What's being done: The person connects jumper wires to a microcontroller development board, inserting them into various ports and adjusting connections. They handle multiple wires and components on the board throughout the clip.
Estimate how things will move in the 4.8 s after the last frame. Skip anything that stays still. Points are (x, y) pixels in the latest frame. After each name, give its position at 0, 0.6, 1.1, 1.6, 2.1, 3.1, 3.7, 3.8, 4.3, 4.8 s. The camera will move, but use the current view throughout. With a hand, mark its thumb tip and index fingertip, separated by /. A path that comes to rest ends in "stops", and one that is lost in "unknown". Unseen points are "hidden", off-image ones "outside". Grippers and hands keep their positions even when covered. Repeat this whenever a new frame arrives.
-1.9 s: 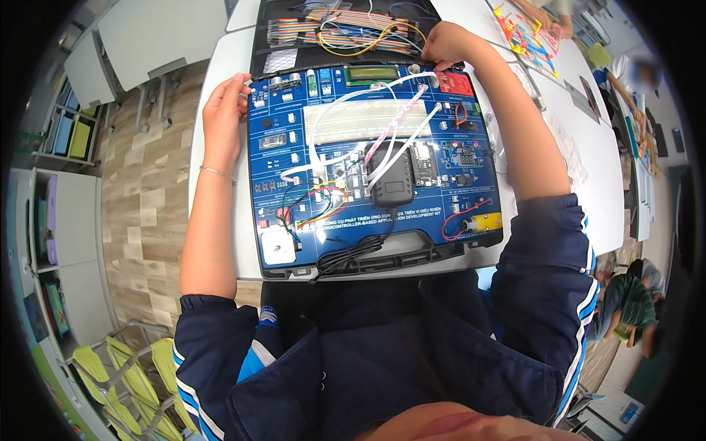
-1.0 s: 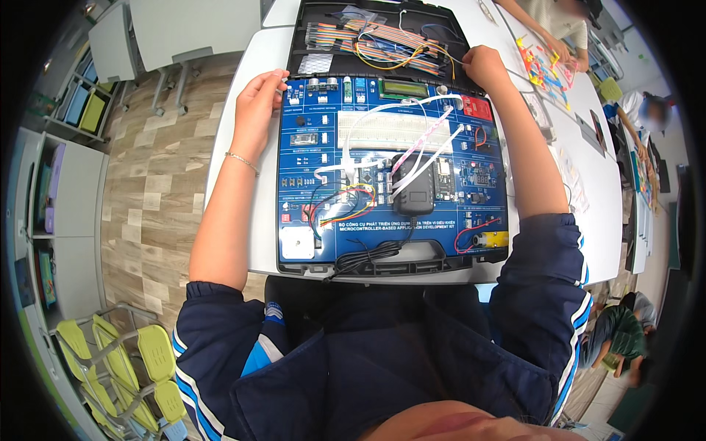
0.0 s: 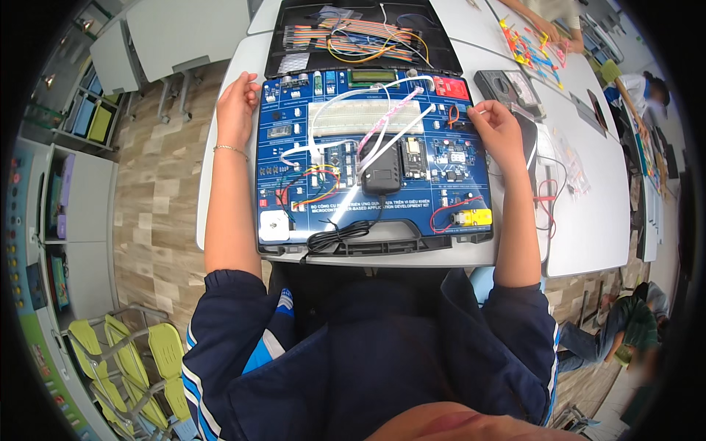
left hand: (247, 74)/(257, 75) (257, 76)/(257, 74) (261, 76)/(260, 74) (261, 76)/(261, 74) (261, 76)/(261, 74) (261, 79)/(261, 77) (266, 76)/(264, 72) (267, 75)/(265, 72) (268, 74)/(264, 72) (275, 77)/(264, 76)

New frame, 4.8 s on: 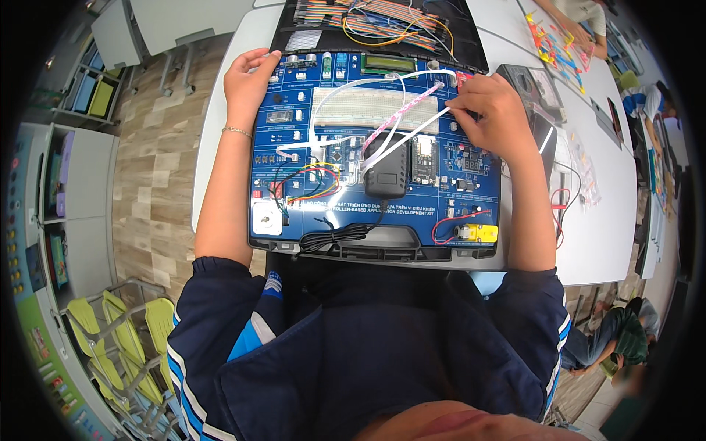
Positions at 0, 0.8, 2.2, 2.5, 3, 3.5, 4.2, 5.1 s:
white ribbon cable: (407, 137) (407, 141) (425, 131) (427, 128) (382, 144) (404, 120) (402, 118) (380, 88)
pink and white ribbon cable: (398, 114) (398, 114) (398, 114) (398, 114) (398, 114) (398, 114) (398, 114) (391, 80)
left hand: (278, 53)/(266, 52) (279, 55)/(266, 53) (293, 51)/(280, 48) (288, 47)/(280, 48) (285, 51)/(271, 49) stops
right hand: (458, 109)/(457, 105) (459, 114)/(459, 110) (377, 181)/(374, 177) (384, 183)/(385, 178) (435, 100)/(414, 85) (459, 110)/(463, 102) (457, 92)/(459, 87) (423, 74)/(424, 65)

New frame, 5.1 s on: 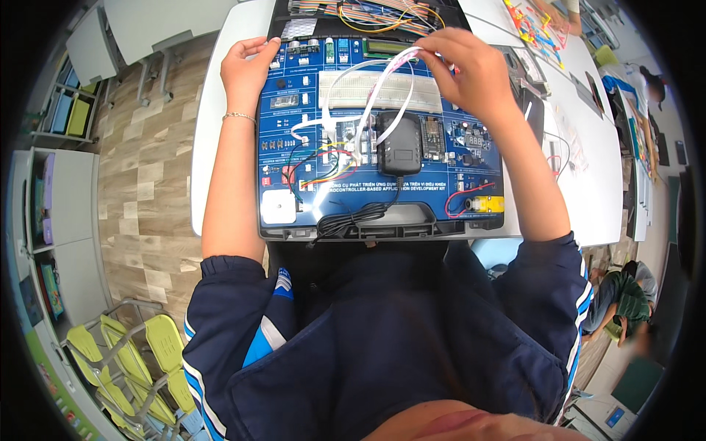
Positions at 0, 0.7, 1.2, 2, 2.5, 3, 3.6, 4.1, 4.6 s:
white ribbon cable: (389, 69) (370, 150) (356, 151) (358, 155) (380, 107) (364, 151) (367, 178) (399, 39) (421, 94)
pink and white ribbon cable: (402, 61) (381, 120) hidden hidden hidden (387, 132) (470, 111) (407, 15) (463, 46)
right hand: (425, 56)/(426, 48) (401, 113)/(379, 96) (390, 135)/(385, 126) (391, 141)/(385, 133) (391, 75)/(387, 65) (387, 141)/(384, 125) (392, 146)/(385, 141) (409, 14)/(410, 1) outside/(420, 15)

